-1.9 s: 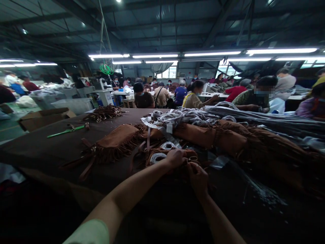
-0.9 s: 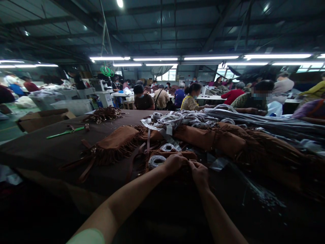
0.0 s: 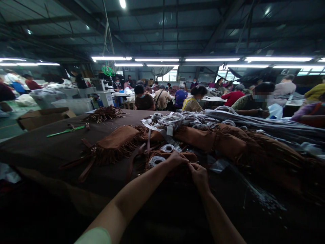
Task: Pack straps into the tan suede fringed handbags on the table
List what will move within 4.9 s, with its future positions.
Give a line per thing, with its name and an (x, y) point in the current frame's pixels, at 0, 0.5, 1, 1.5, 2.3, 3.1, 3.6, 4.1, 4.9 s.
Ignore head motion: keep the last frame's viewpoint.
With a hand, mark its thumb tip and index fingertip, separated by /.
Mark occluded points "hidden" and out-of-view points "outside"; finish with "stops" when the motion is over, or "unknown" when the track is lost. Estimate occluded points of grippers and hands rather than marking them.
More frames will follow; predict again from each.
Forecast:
right hand: (189, 162)/(187, 166) (190, 155)/(190, 162) (190, 156)/(192, 154) (194, 155)/(194, 153) (193, 154)/(194, 151) (190, 161)/(190, 159) (189, 162)/(189, 160) stops

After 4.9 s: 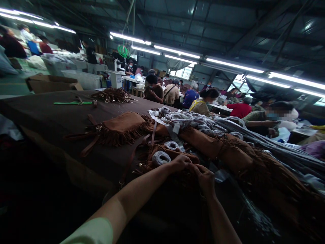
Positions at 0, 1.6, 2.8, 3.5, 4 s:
tan suede fringed handbag: (175, 165) (186, 168) (175, 167) stops
coiled gray strap: (161, 159) (160, 210) hidden hidden hidden
left hand: (194, 166)/(193, 167) (169, 152)/(173, 153) (152, 167)/(152, 160) (150, 171)/(157, 165) (149, 165)/(153, 164)
right hand: (193, 166)/(192, 165) (173, 212)/(163, 207) (173, 171)/(172, 170) (151, 173)/(154, 171) (170, 176)/(170, 180)

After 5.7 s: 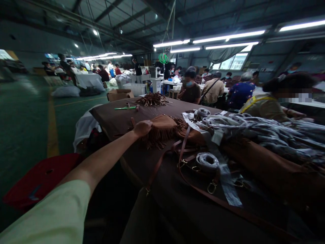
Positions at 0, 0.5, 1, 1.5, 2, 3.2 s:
tan suede fringed handbag: (160, 126) (209, 177) (228, 207) (230, 209) (232, 211) (235, 217)
left hand: (152, 127)/(152, 127) (248, 176)/(238, 184) outside/(235, 242) outside/(230, 239) (207, 218)/(200, 214) (209, 219)/(205, 217)

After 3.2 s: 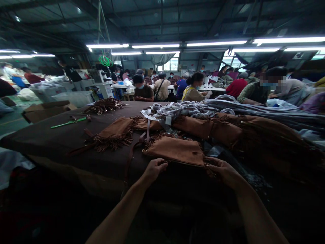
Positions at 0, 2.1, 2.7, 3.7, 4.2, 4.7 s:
tan suede fringed handbag: (176, 151) (180, 157) (181, 156) (176, 151) stops
left hand: (168, 164)/(168, 166) (159, 171)/(157, 170) (150, 169)/(150, 169) (187, 162)/(186, 158) unknown
right hand: (209, 166)/(204, 159) (208, 167)/(207, 167) (205, 162)/(208, 167) (195, 155)/(194, 158) (194, 151)/(193, 152) (197, 149)/(194, 149)

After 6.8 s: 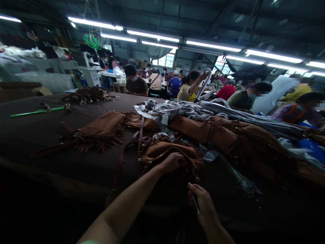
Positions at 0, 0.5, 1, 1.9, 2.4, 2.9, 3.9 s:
thin plastic tag fastener: (195, 202) (194, 204) (192, 202) (189, 197) (189, 163) (186, 160) (189, 165)
left hand: (186, 164)/(188, 164) (184, 164)/(187, 163) (186, 164)/(188, 162) (185, 163)/(188, 162) (185, 159)/(184, 157) (183, 156)/(181, 154) (162, 137)/(163, 132)
right hand: (188, 183)/(189, 189) (184, 186)/(188, 188) (184, 184)/(186, 188) (186, 182)/(188, 181) (189, 166)/(187, 166) (183, 157)/(182, 157) (186, 162)/(183, 161)

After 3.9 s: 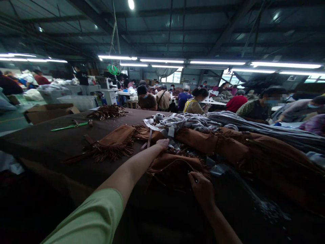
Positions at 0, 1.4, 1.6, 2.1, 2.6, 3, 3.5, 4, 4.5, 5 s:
coiled gray strap: hidden (176, 166) (173, 175) (172, 175) (172, 179) (170, 177) (173, 184) (173, 187) stops
thin plastic tag fastener: (194, 178) (199, 172) hidden hidden hidden hidden hidden hidden hidden hidden
left hand: (168, 149)/(169, 143) (189, 156)/(189, 156) (193, 163)/(195, 163) (191, 165)/(196, 166) (196, 166)/(194, 168) (193, 161)/(193, 159) (196, 166)/(198, 167) (194, 167)/(197, 167) (195, 169)/(194, 166) (196, 172)/(194, 168)
right hand: (190, 174)/(189, 174) (195, 168)/(192, 169) (194, 168)/(191, 168) (193, 168)/(190, 169) (193, 168)/(191, 168) (195, 169)/(193, 167) (203, 161)/(203, 159) (203, 159)/(203, 157) (197, 167)/(197, 166) (195, 171)/(195, 170)

